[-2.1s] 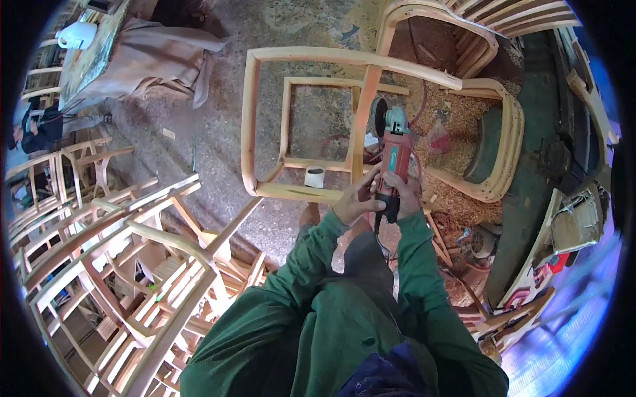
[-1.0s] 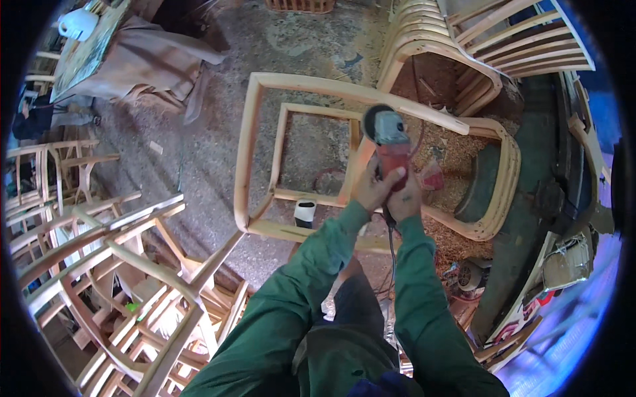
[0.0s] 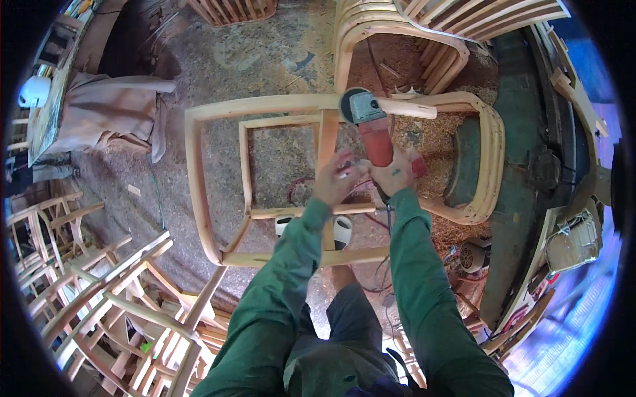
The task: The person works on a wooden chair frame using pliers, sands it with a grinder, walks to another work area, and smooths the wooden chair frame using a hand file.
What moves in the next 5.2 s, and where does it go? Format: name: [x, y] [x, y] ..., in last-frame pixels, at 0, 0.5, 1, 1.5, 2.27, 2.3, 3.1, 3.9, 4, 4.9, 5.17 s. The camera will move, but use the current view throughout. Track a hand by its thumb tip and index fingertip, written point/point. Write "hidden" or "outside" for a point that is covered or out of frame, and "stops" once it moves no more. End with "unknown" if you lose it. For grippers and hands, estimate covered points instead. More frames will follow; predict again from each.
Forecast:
red and grey angle grinder: [374, 134] [455, 146] [373, 130] [238, 127] [365, 143] [370, 144] [369, 140] [366, 150] [363, 138] [374, 165] [368, 146]
left hand: [359, 169]/[348, 153] [192, 194]/[162, 190] [219, 199]/[208, 204] [222, 199]/[212, 205] [219, 200]/[209, 204] stops
right hand: [369, 162]/[384, 147] [438, 163]/[446, 156] [365, 160]/[378, 147] [245, 158]/[264, 135] [359, 173]/[375, 156] [363, 173]/[379, 156] [364, 171]/[380, 152] [361, 178]/[377, 157] [359, 172]/[374, 151] [363, 194]/[381, 174] [360, 178]/[379, 159]

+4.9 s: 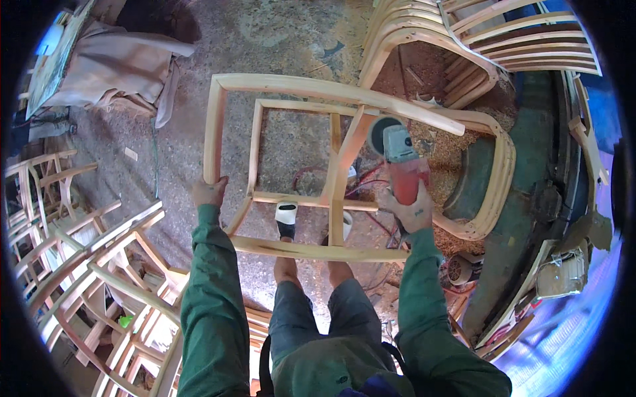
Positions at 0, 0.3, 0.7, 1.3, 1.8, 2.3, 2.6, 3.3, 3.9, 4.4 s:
red and grey angle grinder: [402, 170] [399, 149] [387, 143] [396, 145] [419, 144] [426, 147] [471, 157] [277, 84] [255, 85] [264, 88]
left hand: [225, 178]/[213, 179] [225, 178]/[213, 179] [225, 179]/[212, 180] [223, 180]/[211, 181] [224, 179]/[211, 180] [224, 178]/[216, 181] [222, 180]/[211, 184] [232, 176]/[223, 181] stops
right hand: [388, 196]/[406, 180] [387, 180]/[406, 164] [380, 178]/[397, 159] [386, 175]/[403, 157] [403, 170]/[423, 155] [412, 174]/[430, 160] [453, 176]/[460, 171] [277, 117]/[290, 105] [259, 119]/[277, 101] [264, 123]/[288, 103]

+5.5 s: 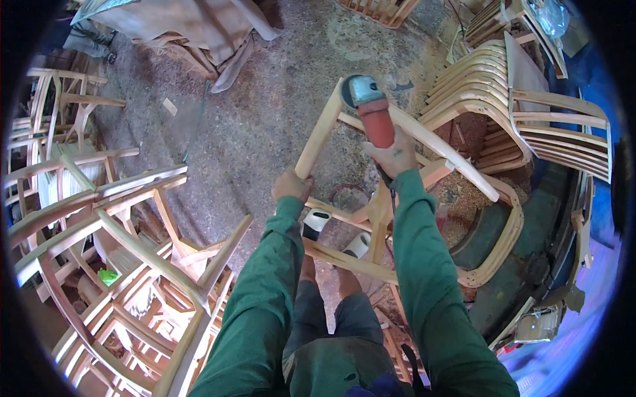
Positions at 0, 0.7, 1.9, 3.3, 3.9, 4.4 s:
red and grey angle grinder: [373, 113] [385, 118] [492, 221] [400, 283] [384, 282] [383, 285]
left hand: [311, 179]/[298, 174] [307, 177]/[290, 177] [279, 171]/[260, 166] [351, 286]/[355, 271] [397, 294]/[393, 288] [397, 298]/[393, 289]
right hand: [367, 146]/[383, 128] [375, 149]/[393, 128] [479, 233]/[478, 230] [395, 305]/[401, 295] [385, 301]/[388, 294] [383, 304]/[387, 295]

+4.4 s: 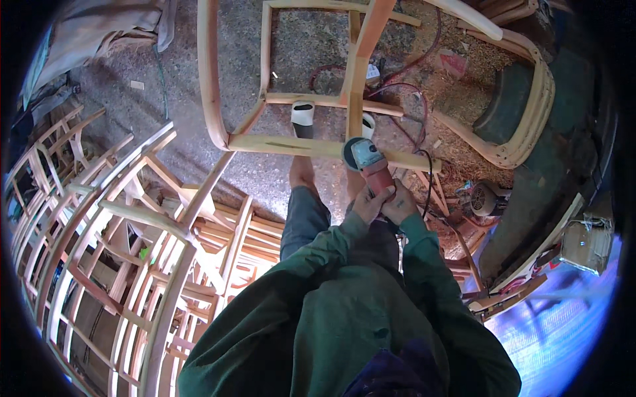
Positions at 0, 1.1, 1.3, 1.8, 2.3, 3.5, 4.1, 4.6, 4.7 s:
red and grey angle grinder: [374, 170] [371, 125] [376, 142] [374, 163] [375, 122] [372, 115] [376, 136] [384, 161] [383, 161]
left hand: [390, 185]/[388, 174] [388, 136]/[386, 143] [391, 159]/[390, 162] [390, 180]/[387, 171] [390, 134]/[388, 140] [387, 128]/[383, 134] [391, 152]/[389, 154] [399, 183]/[394, 179] [398, 182]/[394, 179]
right hand: [380, 194]/[388, 182] [379, 150]/[385, 137] [380, 169]/[387, 155] [382, 192]/[389, 178] [381, 148]/[387, 139] [377, 141]/[382, 131] [381, 162]/[387, 152] [387, 191]/[394, 177] [386, 190]/[392, 175]

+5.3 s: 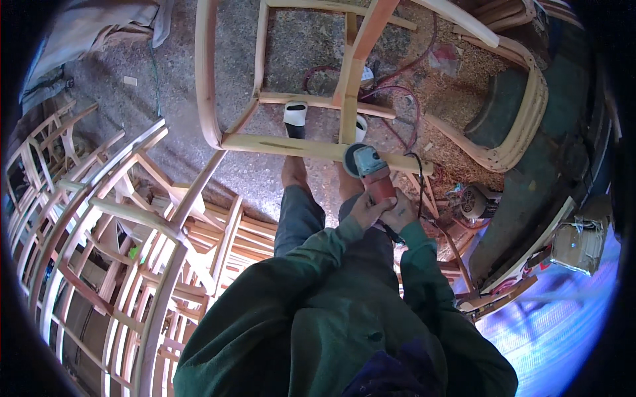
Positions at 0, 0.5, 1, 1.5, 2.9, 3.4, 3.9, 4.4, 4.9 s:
red and grey angle grinder: [376, 179] [374, 161] [392, 162] [475, 177] [401, 157] [393, 152] [396, 149] [393, 140] [397, 135]
left hand: [391, 200]/[387, 189] [388, 184]/[384, 179] [385, 189]/[382, 184] [345, 176]/[346, 141] [416, 167]/[414, 172] [407, 156]/[408, 166] [409, 154]/[411, 161] [407, 140]/[412, 145] [412, 134]/[421, 139]
right hand: [378, 208]/[389, 192] [375, 190]/[384, 176] [384, 192]/[393, 178] [458, 197]/[470, 192] [401, 186]/[403, 177] [398, 178]/[401, 176] [401, 176]/[404, 173] [404, 160]/[410, 161] [410, 155]/[418, 156]

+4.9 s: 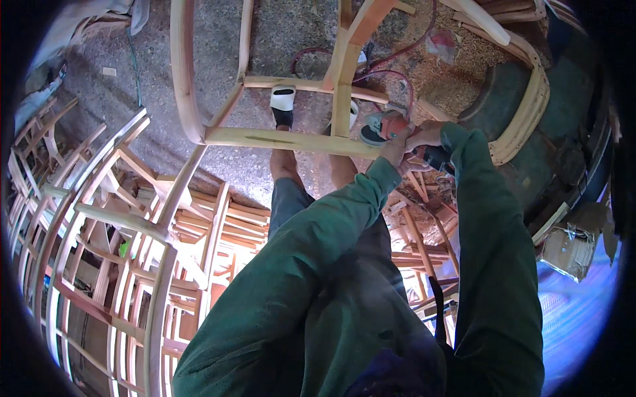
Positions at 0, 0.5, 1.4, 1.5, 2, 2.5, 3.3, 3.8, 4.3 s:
red and grey angle grinder: [395, 128] [396, 156] [404, 182] [404, 184] [412, 192] [422, 203] [449, 262] [482, 308] [487, 305]
left hand: [410, 127]/[419, 133] [404, 174]/[406, 169] [347, 177]/[347, 174] [337, 175]/[336, 168] [319, 162]/[310, 139] [315, 161]/[306, 127] [384, 289]/[423, 259] [416, 321]/[455, 325] [456, 321]/[472, 305]
right hand: [408, 151]/[415, 151] [392, 192]/[400, 172] [393, 208]/[390, 201] [393, 209]/[390, 202] [403, 214]/[399, 207] [410, 221]/[408, 215] [431, 279]/[428, 262] [462, 322]/[464, 303] [475, 311]/[479, 299]

